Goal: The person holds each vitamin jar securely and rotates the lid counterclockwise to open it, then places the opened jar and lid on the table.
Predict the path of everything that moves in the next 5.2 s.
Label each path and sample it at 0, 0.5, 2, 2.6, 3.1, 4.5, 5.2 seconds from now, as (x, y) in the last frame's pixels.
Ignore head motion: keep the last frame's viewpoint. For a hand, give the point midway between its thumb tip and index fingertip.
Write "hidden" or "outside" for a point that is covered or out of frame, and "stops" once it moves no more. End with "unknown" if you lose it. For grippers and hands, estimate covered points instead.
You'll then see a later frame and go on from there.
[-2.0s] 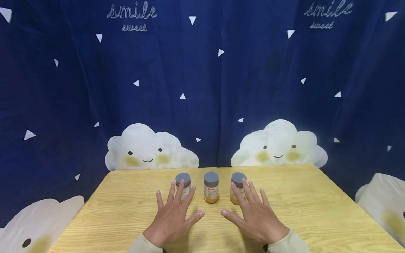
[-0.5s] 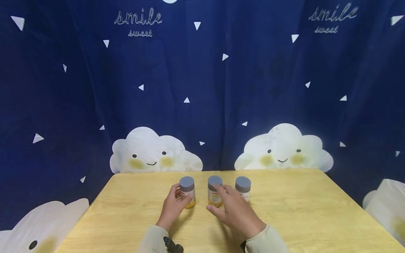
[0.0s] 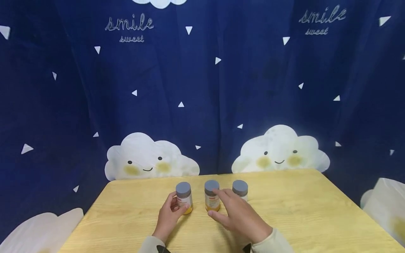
vitamin jar with gray lid: (184, 198) (189, 203) (211, 224) (218, 230) stops
left hand: (186, 197) (190, 201) (212, 223) (220, 226) stops
right hand: (212, 200) (216, 205) (216, 211) (219, 218) (225, 218) (221, 218) (217, 218)

